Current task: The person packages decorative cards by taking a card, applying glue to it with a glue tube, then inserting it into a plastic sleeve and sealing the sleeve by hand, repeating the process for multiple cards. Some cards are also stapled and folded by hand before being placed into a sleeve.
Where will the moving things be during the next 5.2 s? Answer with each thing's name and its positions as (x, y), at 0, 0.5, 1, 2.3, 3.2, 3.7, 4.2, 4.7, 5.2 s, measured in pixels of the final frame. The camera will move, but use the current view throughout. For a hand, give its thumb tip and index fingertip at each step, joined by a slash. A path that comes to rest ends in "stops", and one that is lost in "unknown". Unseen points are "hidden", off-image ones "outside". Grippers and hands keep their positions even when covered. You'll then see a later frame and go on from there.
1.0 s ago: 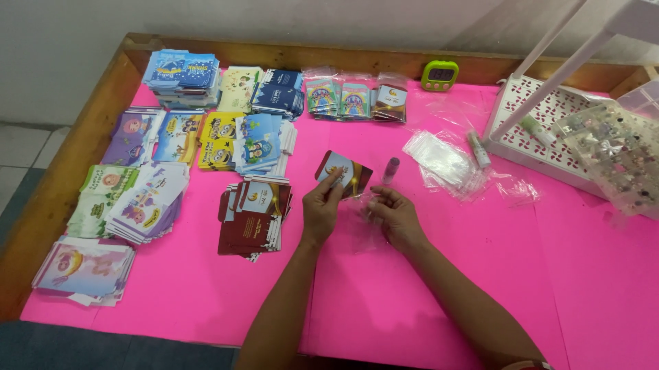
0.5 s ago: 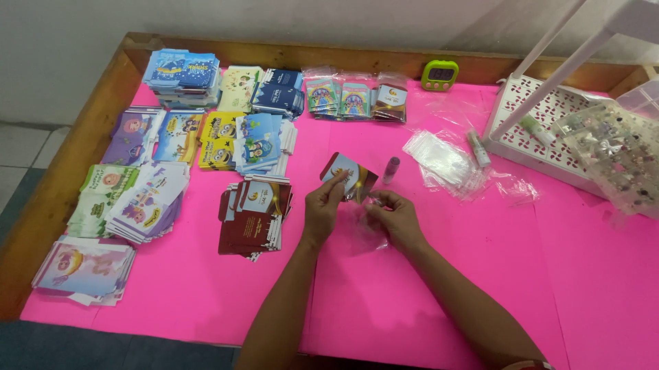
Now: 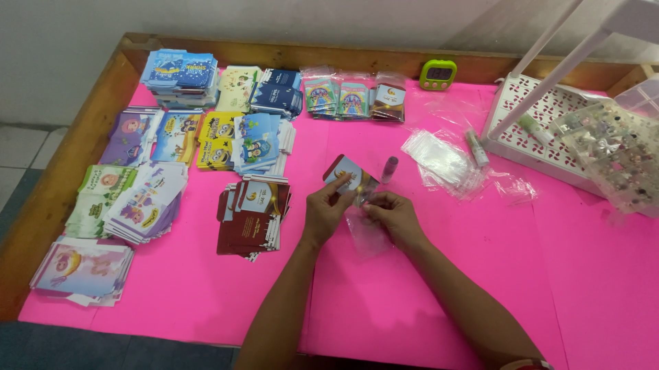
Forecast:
maroon and pale blue folded card: (351, 178) (350, 178) (349, 187) (356, 199) (365, 211) (368, 218) (371, 221) (366, 213) (367, 214)
clear plastic sleeve: (368, 228) (370, 225) (370, 225) (367, 235) (368, 220) (369, 220) (371, 222) (366, 214) (367, 214)
left hand: (352, 194)/(348, 176) (347, 192)/(349, 176) (342, 198)/(350, 188) (342, 191)/(346, 180) (350, 196)/(352, 189) (355, 202)/(354, 196) (358, 204)/(360, 198) (351, 200)/(353, 193) (352, 200)/(354, 192)
right hand: (363, 209)/(366, 202) (364, 209)/(368, 197) (370, 202)/(372, 197) (365, 216)/(369, 189) stops

